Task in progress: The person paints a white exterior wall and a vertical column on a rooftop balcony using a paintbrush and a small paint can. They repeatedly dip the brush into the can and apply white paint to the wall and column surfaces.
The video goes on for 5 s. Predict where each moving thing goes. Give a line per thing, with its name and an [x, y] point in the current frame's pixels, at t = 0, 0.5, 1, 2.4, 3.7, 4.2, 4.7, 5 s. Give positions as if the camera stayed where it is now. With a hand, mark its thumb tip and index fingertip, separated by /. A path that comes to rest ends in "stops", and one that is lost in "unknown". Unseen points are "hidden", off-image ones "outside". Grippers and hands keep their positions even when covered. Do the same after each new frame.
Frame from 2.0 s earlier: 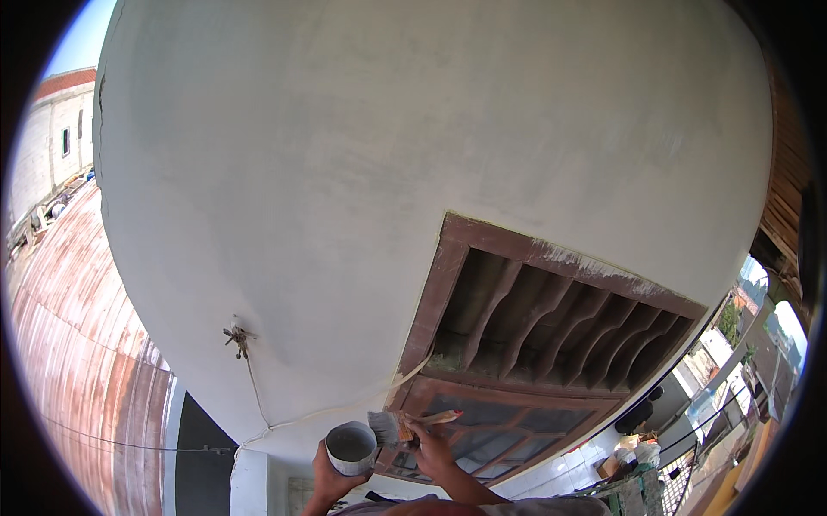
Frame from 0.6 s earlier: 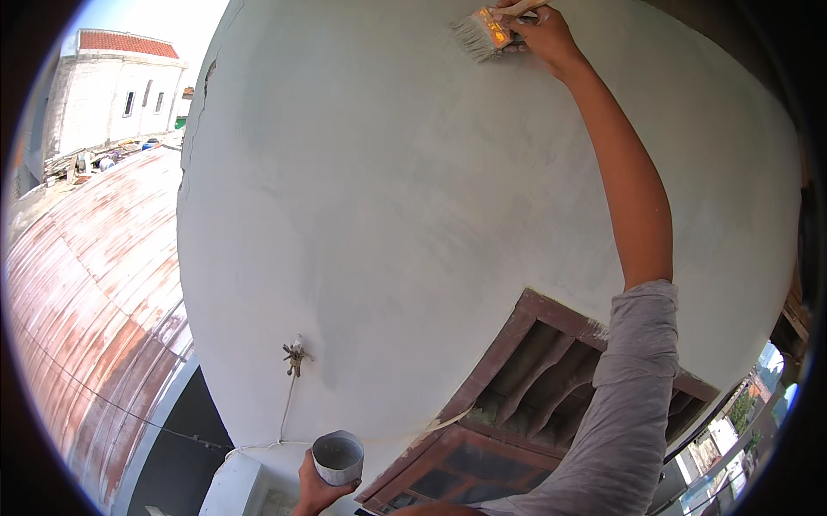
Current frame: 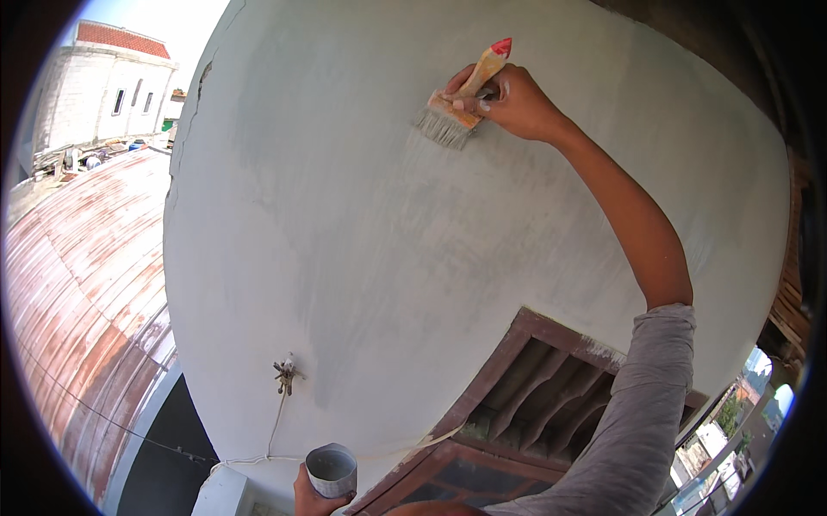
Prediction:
wooden paintbrush with red tip: [463, 98] [383, 181] hidden [322, 29] [437, 228] [367, 323] [401, 301] [422, 288]
small grey paint can: [331, 471] [313, 467] [310, 471] [286, 471] [349, 475] [346, 477] [340, 475] [341, 469]
left hand: [354, 488]/[321, 457] [341, 488]/[307, 458] [336, 488]/[302, 459] [307, 481]/[270, 462] [359, 501]/[350, 466] [359, 503]/[350, 470] [353, 501]/[341, 468] [352, 496]/[343, 464]
right hand: [454, 103]/[455, 93] [393, 184]/[388, 189] [461, 10]/[456, 3] [334, 25]/[324, 28] [393, 291]/[383, 284] [383, 326]/[372, 313] unknown

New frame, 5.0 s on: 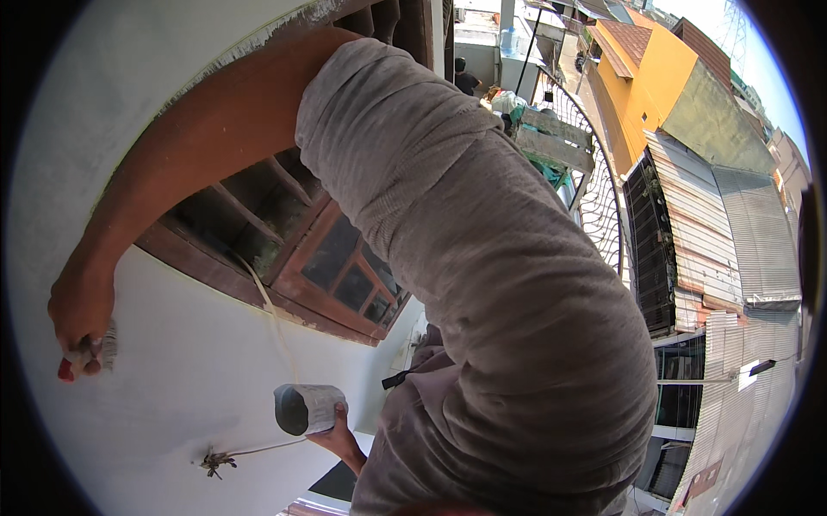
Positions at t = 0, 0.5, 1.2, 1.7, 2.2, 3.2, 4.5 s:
wooden paintbrush with red tip: [87, 353] [105, 389] [126, 365] hidden [296, 332] [514, 292] [395, 234]
small grey paint can: [308, 409] [310, 414] [311, 409] [305, 412] [306, 413] [283, 375] [318, 347]
left hand: [338, 404]/[303, 402] [339, 397]/[303, 399] [340, 398]/[303, 407] [333, 399]/[294, 410] [333, 405]/[295, 417] [317, 372]/[270, 369] [349, 344]/[295, 336]
right hand: [127, 371]/[129, 379] [115, 363]/[117, 367] [110, 350]/[109, 353] unknown

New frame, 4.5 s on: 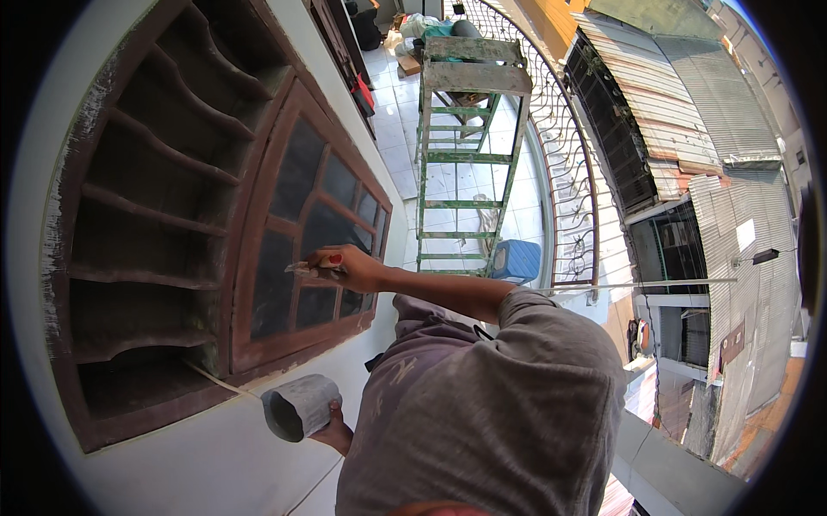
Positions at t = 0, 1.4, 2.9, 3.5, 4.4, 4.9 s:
wooden paintbrush with red tip: [318, 264] [353, 299] [252, 397] [288, 483] [340, 492] [351, 505]
small grey paint can: [300, 408] [318, 405] [324, 452] [349, 464] [351, 469] [364, 478]
left hand: [324, 395]/[276, 403] [347, 393]/[300, 403] [348, 429]/[322, 466] [365, 444]/[348, 482] [367, 449]/[351, 487] [377, 459]/[360, 496]
right hand: [317, 274]/[312, 267] [348, 303]/[345, 302] [255, 398]/[244, 395] [289, 480]/[264, 482] [345, 484]/[353, 500] [355, 495]/[362, 514]

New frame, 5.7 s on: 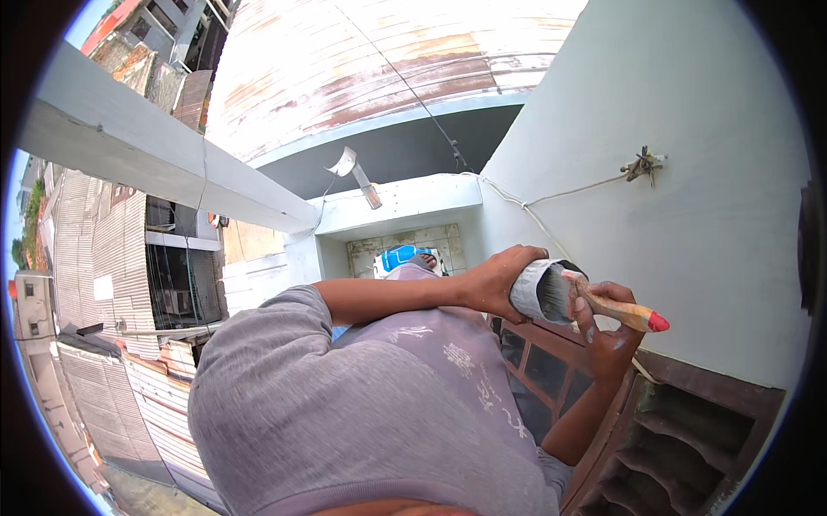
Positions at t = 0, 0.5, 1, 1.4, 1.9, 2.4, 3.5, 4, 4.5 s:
wooden paintbrush with red tip: [592, 302] [613, 272] [614, 270] [619, 267] [615, 266] [614, 277] [700, 346] hidden hidden
small grey paint can: [545, 290] [548, 273] [547, 266] [552, 257] [549, 254] [556, 262] [558, 269] [564, 267] [569, 275]
left hand: [522, 321]/[546, 258] [529, 304]/[544, 242] [530, 298]/[542, 234] [534, 291]/[544, 226] [531, 288]/[542, 225] [536, 294]/[550, 231] [547, 304]/[569, 252] [547, 302]/[567, 254] [553, 306]/[573, 260]
right hand: [579, 304]/[593, 292] [617, 273]/[631, 264] [628, 274]/[634, 261] [626, 272]/[634, 262] [622, 273]/[630, 262] [624, 285]/[626, 272] [708, 353]/[713, 343] unknown

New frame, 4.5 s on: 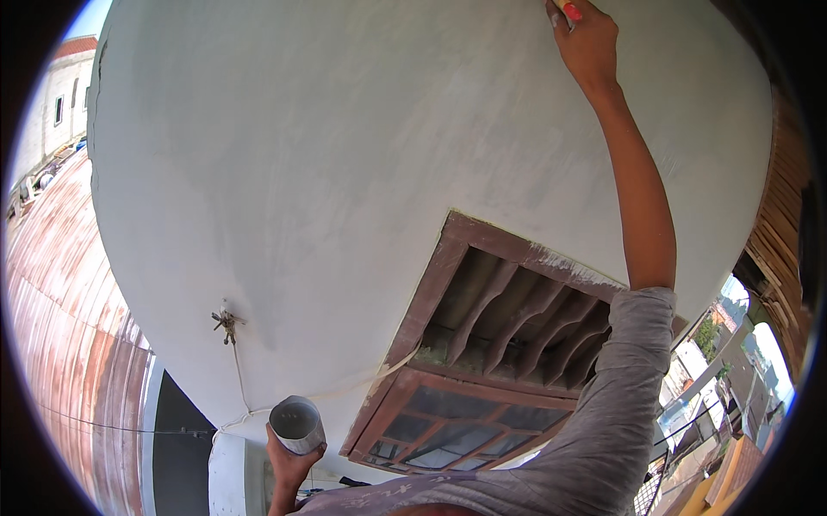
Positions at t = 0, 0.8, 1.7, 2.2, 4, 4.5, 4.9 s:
wooden paintbrush with red tip: [565, 8] [457, 214] outside [468, 19] hidden [238, 78] outside
small grey paint can: [297, 424] [293, 422] [300, 420] [282, 413] [256, 413] [254, 421] [241, 436]
left hand: [322, 445]/[286, 417] [321, 442]/[286, 416] [330, 438]/[286, 410] [307, 434]/[270, 405] [283, 432]/[237, 414] [283, 440]/[231, 421] [274, 452]/[218, 437]
right hand: [531, 22]/[526, 13] [471, 196]/[460, 190] outside [466, 26]/[467, 22] unknown

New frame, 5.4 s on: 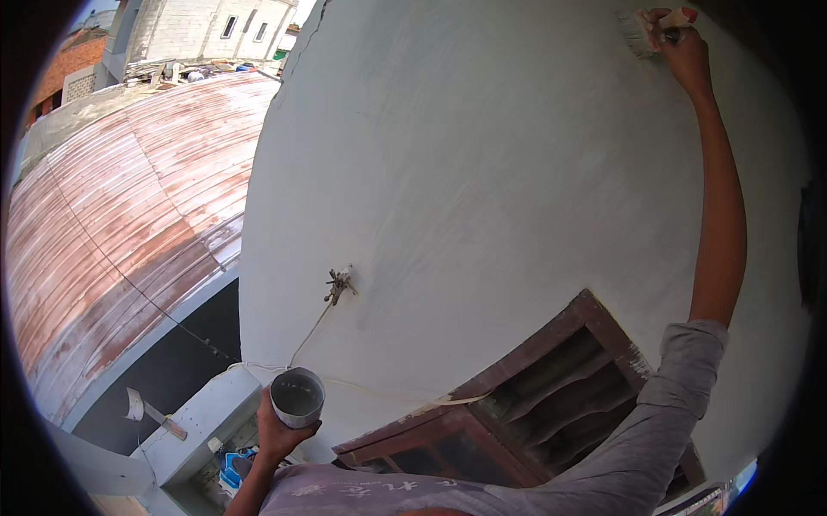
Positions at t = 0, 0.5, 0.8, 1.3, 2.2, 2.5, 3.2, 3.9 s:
wooden paintbrush with red tip: [658, 26] [585, 150] [623, 88] [589, 167] [492, 320] [670, 186] [407, 463] outside
small grey paint can: [296, 397] [341, 400] [335, 398] [327, 390] [328, 393] [336, 392] [343, 407] [391, 431]
left hand: [319, 423]/[286, 385] [355, 428]/[335, 386] [353, 425]/[334, 383] [342, 415]/[323, 374] [336, 423]/[327, 381] [339, 424]/[338, 380] [331, 434]/[345, 397] [375, 456]/[399, 422]
right hand: [650, 33]/[653, 33] [595, 168]/[587, 163] [622, 98]/[618, 97] [647, 33]/[642, 33] [496, 323]/[497, 319] [673, 198]/[667, 191] [410, 458]/[410, 456] outside

